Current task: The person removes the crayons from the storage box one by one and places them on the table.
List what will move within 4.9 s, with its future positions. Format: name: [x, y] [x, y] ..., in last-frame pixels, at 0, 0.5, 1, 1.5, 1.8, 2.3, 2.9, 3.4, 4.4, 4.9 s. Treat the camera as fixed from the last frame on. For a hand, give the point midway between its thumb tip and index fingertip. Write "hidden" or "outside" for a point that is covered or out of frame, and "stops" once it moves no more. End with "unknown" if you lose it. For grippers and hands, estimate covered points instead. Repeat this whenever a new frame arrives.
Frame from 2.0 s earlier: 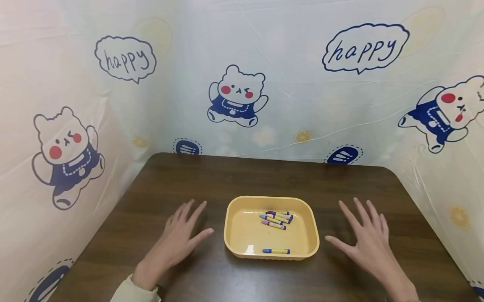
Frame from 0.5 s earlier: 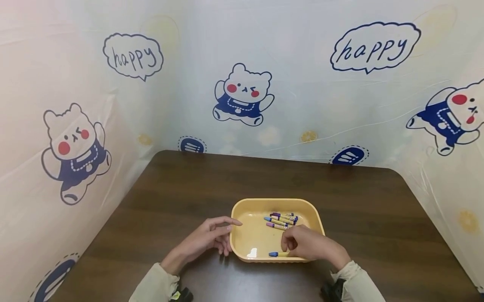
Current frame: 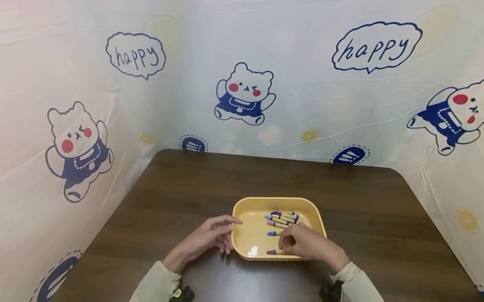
purple crayon: [277, 252] [280, 245] [284, 226] [289, 219] [293, 217] [311, 219] [328, 218] [335, 228] stops
right hand: [276, 252] [279, 246] [280, 232] [285, 226] [287, 224] [304, 224] [322, 222] [327, 232] stops

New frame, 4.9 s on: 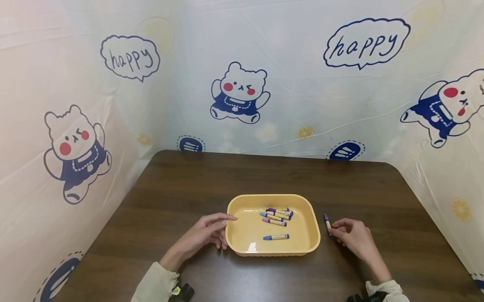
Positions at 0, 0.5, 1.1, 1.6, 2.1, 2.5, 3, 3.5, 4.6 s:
blue crayon: [276, 237] [276, 237] [276, 237] [276, 237] [276, 237] [275, 238] [278, 236] [288, 219] [336, 223]
right hand: [324, 230] [325, 225] [308, 217] [275, 228] [270, 238] [272, 239] [274, 236] [285, 221] [331, 224]

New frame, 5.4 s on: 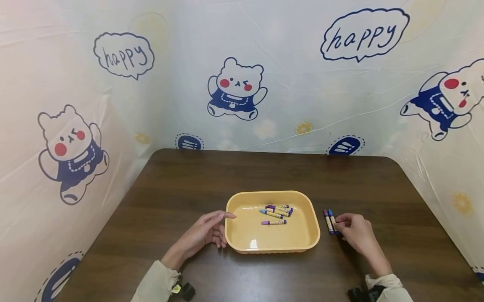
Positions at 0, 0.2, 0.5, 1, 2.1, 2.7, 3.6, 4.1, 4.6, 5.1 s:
lilac crayon: [274, 222] [274, 222] [274, 222] [274, 222] [274, 222] [274, 222] [273, 226] [273, 226] [274, 224] [285, 218]
right hand: [329, 224] [329, 224] [326, 225] [323, 225] [289, 208] [269, 222] [270, 228] [270, 227] [268, 226] [279, 220]

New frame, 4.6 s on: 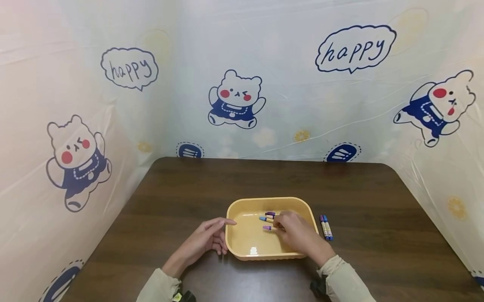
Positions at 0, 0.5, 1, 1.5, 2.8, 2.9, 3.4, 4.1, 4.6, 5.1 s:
lilac crayon: [274, 229] [284, 223] [297, 225] [316, 214] [332, 225] stops
right hand: [268, 231] [279, 225] [293, 227] [309, 216] [325, 228] [325, 228] [325, 227] [313, 211] [284, 199] [269, 216]

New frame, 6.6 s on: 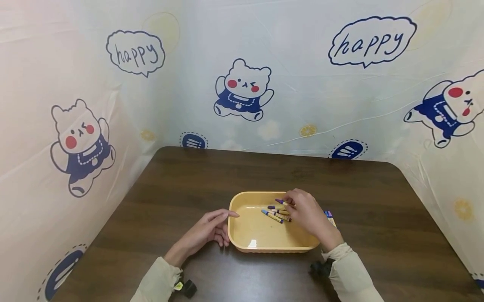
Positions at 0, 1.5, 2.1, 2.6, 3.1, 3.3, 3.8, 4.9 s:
dark violet crayon: [286, 204] [331, 210] [341, 220] [337, 222] stops
right hand: [278, 205] [322, 208] [334, 218] [332, 222] [332, 223] [331, 222] [331, 221] [293, 211]

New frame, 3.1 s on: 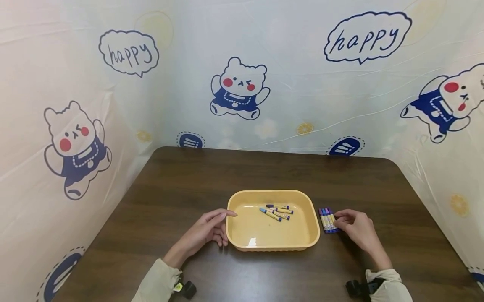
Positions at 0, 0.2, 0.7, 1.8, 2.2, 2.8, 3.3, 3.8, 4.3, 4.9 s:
pale pink crayon: [280, 214] [280, 214] [280, 214] [280, 214] [280, 214] [277, 214] [278, 220] [278, 221] [281, 210] [307, 210]
right hand: [329, 220] [329, 219] [328, 218] [290, 209] [272, 212] [270, 216] [273, 222] [271, 220] [279, 212] [300, 211]

